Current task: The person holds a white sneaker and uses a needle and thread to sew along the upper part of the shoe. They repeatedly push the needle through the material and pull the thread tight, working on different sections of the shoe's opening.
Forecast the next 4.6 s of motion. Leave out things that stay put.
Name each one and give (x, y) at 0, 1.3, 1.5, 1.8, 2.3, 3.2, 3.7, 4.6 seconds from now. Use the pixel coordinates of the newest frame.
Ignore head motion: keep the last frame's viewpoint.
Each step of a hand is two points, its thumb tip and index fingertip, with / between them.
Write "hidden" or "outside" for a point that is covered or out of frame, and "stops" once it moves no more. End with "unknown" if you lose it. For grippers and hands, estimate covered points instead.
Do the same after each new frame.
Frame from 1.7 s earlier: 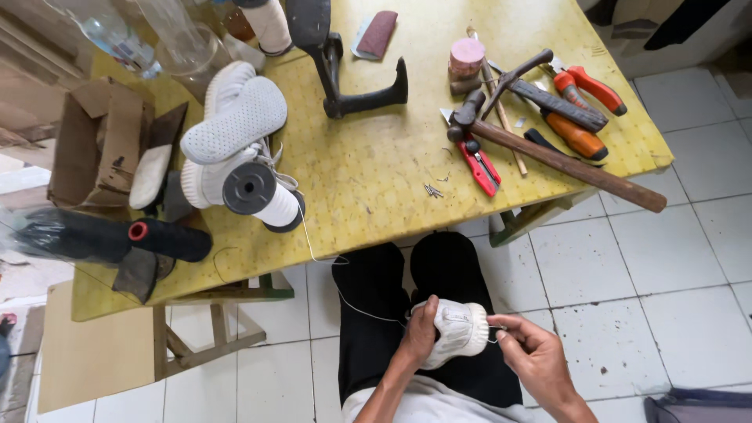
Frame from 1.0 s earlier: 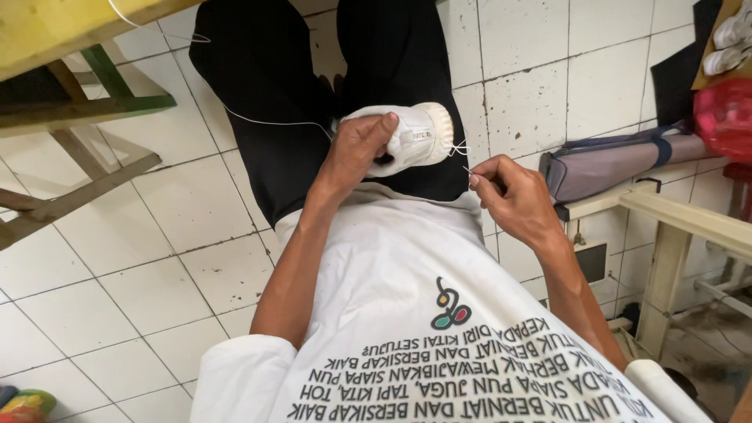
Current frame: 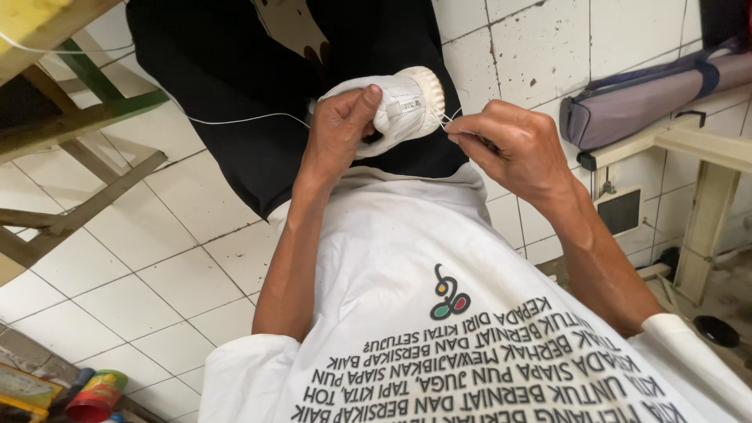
white knit sneaker: (394, 110) (391, 114) (393, 112) (394, 110) (392, 107) (385, 106) (394, 161) (397, 180)
sewing awl with brown handle: (484, 141) (477, 137) (475, 140) (482, 133) (500, 125) (494, 130) (483, 113) (465, 158)
white sewing thread: (448, 121) (440, 131) (441, 129) (448, 118) (456, 115) (444, 122) (429, 137) (422, 173)
left hand: (378, 89)/(378, 127) (375, 93)/(361, 134) (378, 91)/(363, 133) (377, 89)/(362, 131) (375, 86)/(364, 130) (375, 101)/(352, 137) (355, 145)/(355, 182) (372, 90)/(365, 116)
right hand: (458, 130)/(449, 125) (453, 133)/(451, 130) (450, 138)/(449, 133) (457, 129)/(457, 126) (480, 116)/(479, 115) (456, 134)/(453, 133) (418, 133)/(441, 122) (413, 171)/(431, 167)

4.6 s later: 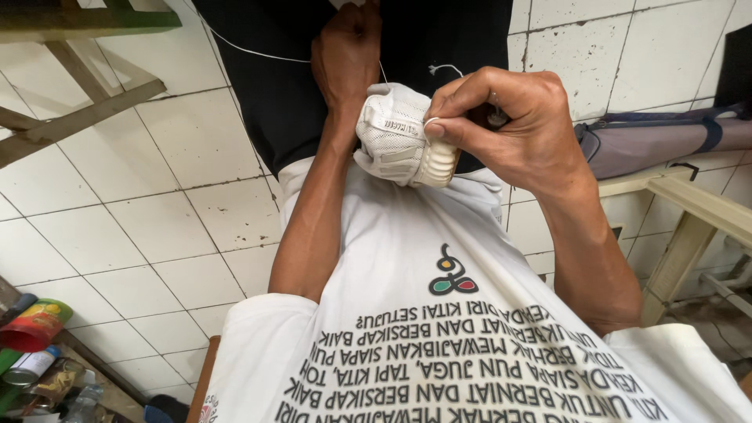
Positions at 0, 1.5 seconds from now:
white knit sneaker: (405, 135) (406, 50)
sewing awl with brown handle: (495, 112) (572, 68)
white sewing thread: (430, 120) (471, 51)
left hand: (372, 4)/(362, 40) (435, 61)/(404, 72)
right hand: (426, 125)/(450, 121) (555, 68)/(555, 41)

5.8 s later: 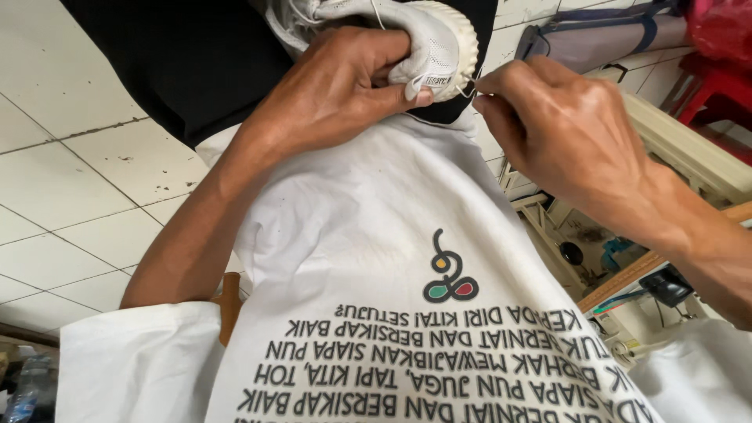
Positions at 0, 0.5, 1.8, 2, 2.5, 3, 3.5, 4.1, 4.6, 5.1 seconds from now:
white knit sneaker: (405, 35) (366, 25) (392, 45) (393, 46) (381, 46) (420, 51) (423, 51) (420, 34) (424, 18) (423, 23)
sewing awl with brown handle: (484, 87) (451, 50) (484, 83) (470, 93) (480, 67) (505, 88) (518, 82) (523, 75) (536, 78) (524, 85)
white sewing thread: (468, 90) (437, 68) (449, 85) (456, 96) (449, 93) outside outside (408, 56) outside outside
left hand: (432, 94)/(377, 87) (399, 75)/(332, 83) (426, 95)/(378, 96) (429, 102)/(384, 102) (422, 95)/(377, 98) (448, 98)/(417, 96) (398, 56)/(384, 56) (419, 35)/(422, 47) (461, 53)/(448, 72) (446, 64)/(443, 73)
right hand: (485, 96)/(493, 90) (444, 46)/(455, 54) (458, 78)/(460, 75) (465, 104)/(477, 88) (450, 73)/(453, 79) (484, 94)/(482, 84) (488, 86)/(488, 70) (495, 77)/(502, 67) (508, 81)/(516, 67) (500, 86)/(508, 69)

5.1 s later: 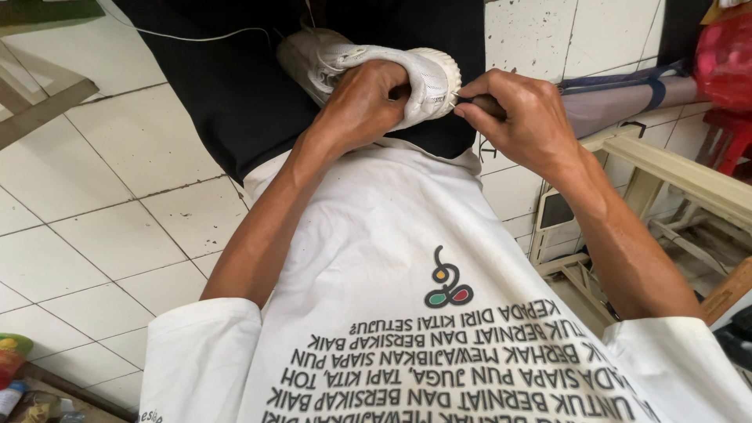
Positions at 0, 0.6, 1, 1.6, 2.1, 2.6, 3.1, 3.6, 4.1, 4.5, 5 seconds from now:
white knit sneaker: (382, 73) (383, 82) (375, 72) (383, 67) (402, 82) (407, 88) (407, 89) (408, 90) (409, 91) (411, 91) (437, 100)
sewing awl with brown handle: (484, 105) (466, 107) (478, 97) (470, 97) (471, 106) (480, 105) (481, 104) (478, 106) (479, 106) (477, 105) (500, 107)
white sewing thread: (223, 36) (455, 116) (463, 92) (459, 89) (447, 95) (452, 94) (453, 92) (449, 96) (452, 95) (447, 94) (488, 103)
left hand: (409, 101)/(408, 109) (417, 107)/(416, 110) (411, 94)/(406, 104) (395, 88)/(385, 100) (382, 77)/(372, 99) (382, 79)/(370, 102) (377, 81)/(370, 101) (380, 81)/(372, 101) (380, 78)/(376, 101) (381, 79)/(378, 100) (426, 86)/(414, 108)
right hand: (463, 109)/(467, 94) (460, 107)/(474, 101) (450, 96)/(482, 93) (449, 93)/(468, 88) (462, 98)/(461, 109) (471, 97)/(471, 109) (469, 95)/(474, 109) (464, 97)/(468, 112) (468, 98)/(470, 110) (464, 96)/(468, 111) (506, 109)/(501, 131)

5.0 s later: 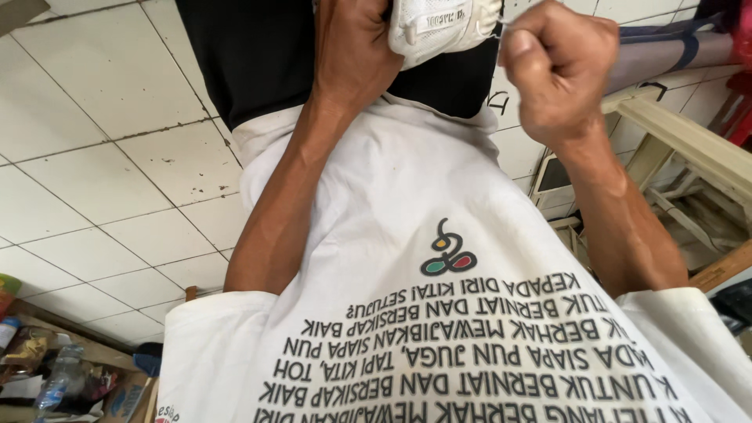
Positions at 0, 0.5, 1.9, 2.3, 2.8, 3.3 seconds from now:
white knit sneaker: (435, 24) outside outside outside outside outside
sewing awl with brown handle: (513, 33) (544, 36) (539, 13) (546, 10) (553, 6) (572, 65)
white sewing thread: (501, 26) (496, 10) outside outside (487, 18) (495, 16)
left hand: (420, 2)/(405, 33) outside outside outside (303, 20)/outside (217, 3)/(190, 9)
right hand: (522, 35)/(512, 65) (521, 17)/(517, 42) outside/(502, 9) outside outside (529, 72)/(526, 50)

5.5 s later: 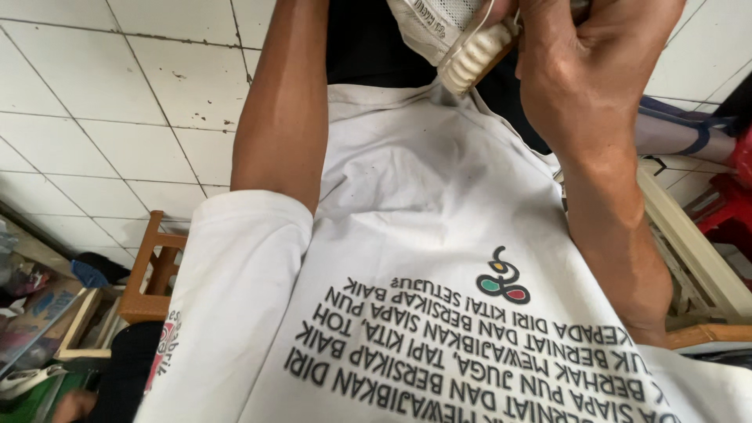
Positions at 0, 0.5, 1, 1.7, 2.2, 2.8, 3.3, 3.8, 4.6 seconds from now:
white knit sneaker: (456, 38) (393, 47) (481, 53) (503, 42) (547, 34) (554, 40) (560, 45) (578, 25) (565, 9)
sewing awl with brown handle: (578, 9) (472, 21) (576, 56) (594, 81) (626, 106) (615, 86) (607, 80) (640, 62) (638, 83)
white sewing thread: (476, 26) (408, 32) (492, 45) (551, 62) (563, 65) (586, 60) (583, 58) (604, 33) (598, 45)
right hand: outside/(497, 26) outside/(436, 30) (555, 20)/(524, 34) (576, 54)/(576, 66) (612, 86)/(615, 79) (559, 75)/(600, 53) (546, 65)/(600, 53) (570, 40)/(596, 52) (607, 87)/(630, 48)

